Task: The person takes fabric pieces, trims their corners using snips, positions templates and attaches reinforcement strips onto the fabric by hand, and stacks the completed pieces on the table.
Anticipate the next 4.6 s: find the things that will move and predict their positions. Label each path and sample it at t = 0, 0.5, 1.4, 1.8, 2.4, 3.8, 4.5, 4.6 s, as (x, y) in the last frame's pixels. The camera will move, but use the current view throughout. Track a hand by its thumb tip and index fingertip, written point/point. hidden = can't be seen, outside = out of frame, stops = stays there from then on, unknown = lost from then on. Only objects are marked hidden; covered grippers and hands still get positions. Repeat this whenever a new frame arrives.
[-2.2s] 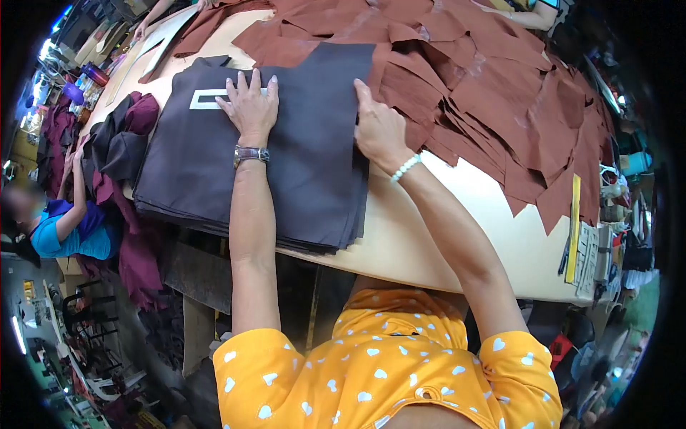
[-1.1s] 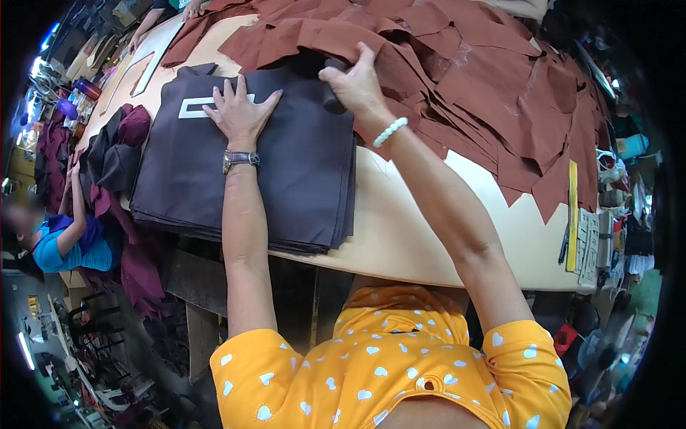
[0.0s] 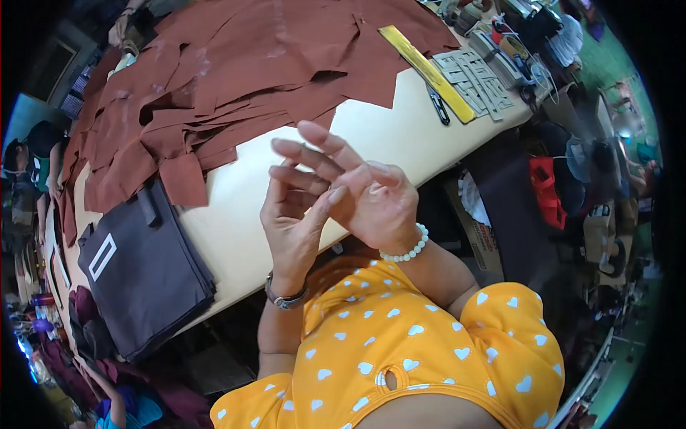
dark gray fabric panel: (512, 209) (512, 209) (519, 214) (525, 158) (295, 158) (244, 58) (273, 130) (281, 143)
left hand: (335, 193)/(297, 152) (336, 209)/(310, 171) (326, 208)/(316, 182) (329, 206)/(320, 181) (223, 227)/(214, 218) (117, 103)/(120, 80) (183, 239)/(167, 212) (200, 250)/(181, 224)
right hand: (374, 168)/(298, 125) (478, 154)/(481, 144) (496, 193)/(497, 193) (562, 124)/(553, 117) (319, 211)/(309, 187) outside (418, 94)/(407, 76) (427, 109)/(419, 92)

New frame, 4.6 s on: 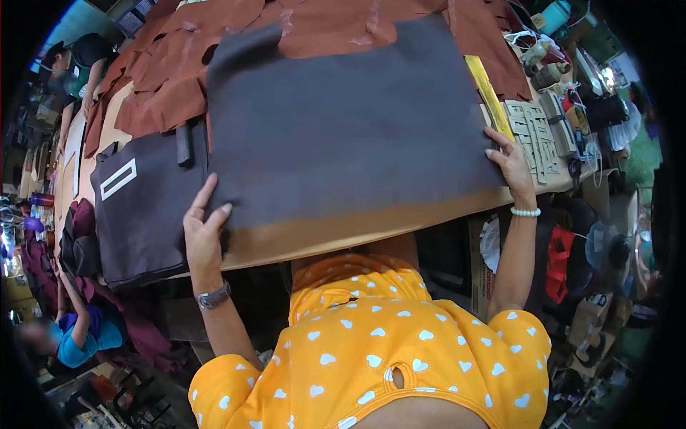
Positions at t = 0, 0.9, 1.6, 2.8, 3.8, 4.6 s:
dark gray fabric panel: (348, 134) (309, 130) (329, 151) (341, 159) (340, 161) (343, 164)
left hand: (229, 208)/(217, 175) (260, 113)/(261, 106) (291, 161)/(289, 133) (281, 94)/(277, 82) (278, 92)/(273, 80) (289, 98)/(285, 80)
right hand: (487, 150)/(484, 131) (301, 163)/(274, 139) (368, 87)/(379, 70) (382, 92)/(395, 77) (378, 93)/(396, 78) (361, 101)/(371, 68)

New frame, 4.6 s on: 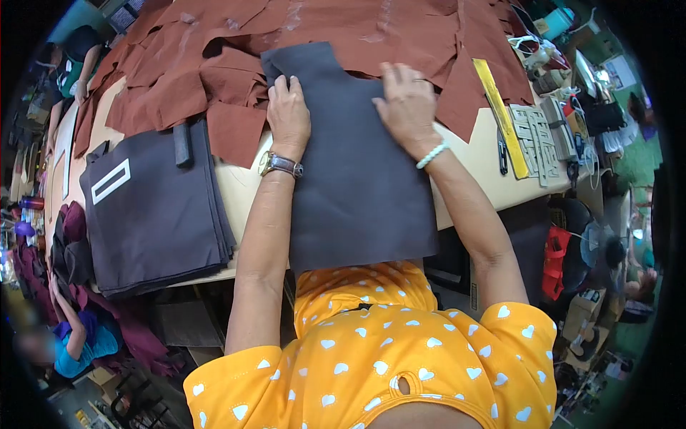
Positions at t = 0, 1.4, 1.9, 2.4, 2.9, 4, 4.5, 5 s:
dark gray fabric panel: (354, 166) (355, 169) (367, 174) (359, 173) (368, 163) (370, 215) (366, 217) (366, 219)
black thread snips: (502, 152) (502, 152) (502, 152) (502, 152) (502, 143) (434, 169) (417, 167) (418, 167)
left hand: (297, 96)/(293, 76) (292, 95)/(287, 76) (374, 103)/(387, 78) (400, 117)/(406, 104) (402, 103)/(389, 84) (401, 159)/(401, 162) stops
right hand: (374, 102)/(386, 68) (368, 115)/(386, 84) (390, 113)/(408, 85) (429, 221)/(428, 165) (497, 147)/(502, 146) (435, 160)/(423, 152) (418, 162)/(411, 150) (418, 161)/(413, 148)

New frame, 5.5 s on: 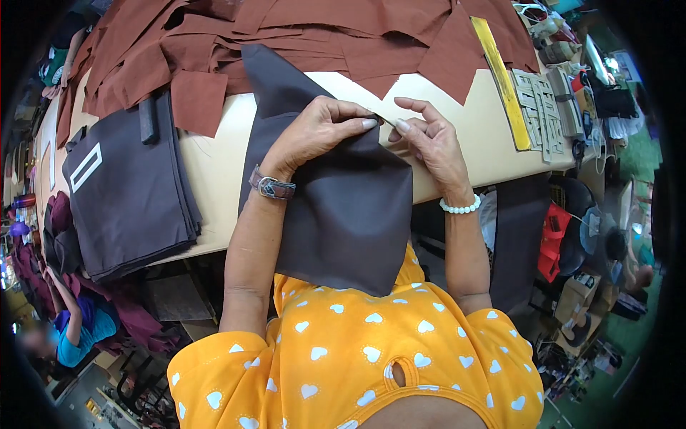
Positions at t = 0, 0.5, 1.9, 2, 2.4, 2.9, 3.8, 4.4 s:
dark gray fabric panel: (338, 188) (339, 187) (320, 149) (307, 158) (339, 179) (344, 201) (354, 186) (354, 186)
black thread snips: (398, 130) (489, 108) (487, 124) (487, 124) hidden hidden hidden hidden
left hand: (372, 124)/(377, 123) (371, 116)/(373, 114) (289, 160)/(264, 135) (256, 163)/(232, 141) (227, 202)/(212, 177) (229, 231)/(208, 204) unknown
right hand: (398, 123)/(395, 105) (489, 103)/(509, 99) (341, 133)/(354, 110) (396, 127)/(415, 107) (491, 158)/(484, 135) (501, 170)/(495, 140) (520, 105)/(525, 101) (494, 64)/(507, 65)

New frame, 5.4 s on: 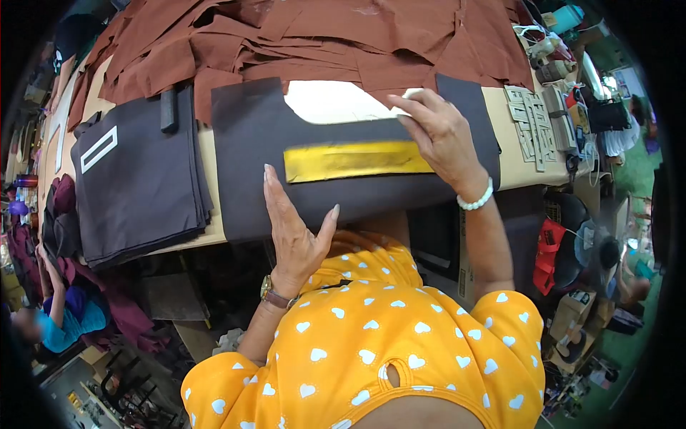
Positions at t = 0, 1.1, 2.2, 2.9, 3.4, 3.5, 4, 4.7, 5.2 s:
yellow strip template: (364, 160) (367, 138) (367, 138) (365, 139) (376, 138) (376, 137) (370, 137) stops
long white slotted template: hidden hidden hidden (537, 128) (537, 128) (536, 130) (554, 110) (312, 145) (304, 171)
long white slotted template: hidden hidden hidden (546, 128) (546, 128) (546, 128) (563, 108) (365, 157) (543, 129)
left hand: (331, 211)/(275, 173) (298, 188)/(275, 156) (300, 187)/(284, 157) (300, 188)/(293, 162) (303, 175)/(303, 152) (304, 172)/(305, 149) (311, 168)/(308, 150) (242, 116)/(266, 102) (230, 136)/(247, 116)
right hand: (405, 117)/(397, 101) (467, 149)/(469, 131) (454, 150)/(456, 136) (449, 152)/(449, 142) (526, 145)/(531, 141) (539, 159)/(546, 158) (553, 157)/(556, 151) (417, 177)/(408, 162) (547, 159)/(555, 149)

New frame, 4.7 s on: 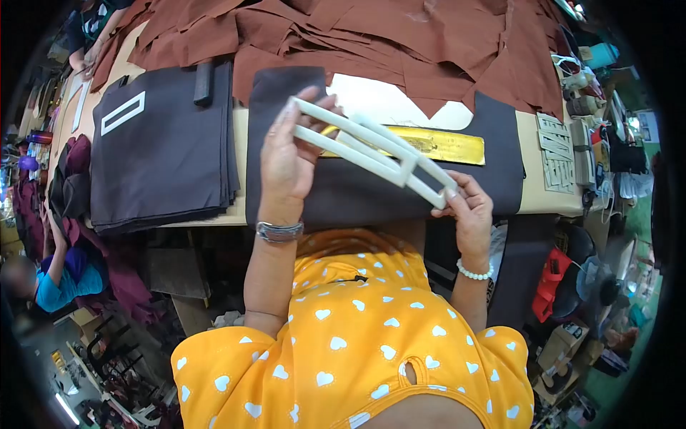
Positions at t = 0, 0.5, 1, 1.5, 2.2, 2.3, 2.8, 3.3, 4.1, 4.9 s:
yellow strip template: (407, 144) (407, 144) (407, 144) (400, 143) (402, 143) (403, 143) (404, 143) (409, 143) (409, 143) (420, 135)
long white slotted template: (352, 142) (343, 166) (404, 175) stops
long white slotted template: (399, 161) (566, 161) stops
left hand: (288, 101)/(313, 91) (275, 119)/(294, 102) (350, 162)/(348, 155) (335, 153)/(341, 126) (354, 173)/(350, 124) (350, 172)/(352, 123) (350, 172)/(353, 124) (347, 197)/(361, 173) (350, 206)/(362, 175) (302, 147)/(282, 119)
right hand: (448, 189)/(442, 173) (567, 191)/(576, 182) (476, 184)/(472, 163) (460, 176)/(468, 155) (459, 174)/(474, 156) (458, 177)/(471, 160) (456, 174)/(470, 160) (358, 198)/(380, 162) (343, 222)/(380, 177) (415, 147)/(422, 106)

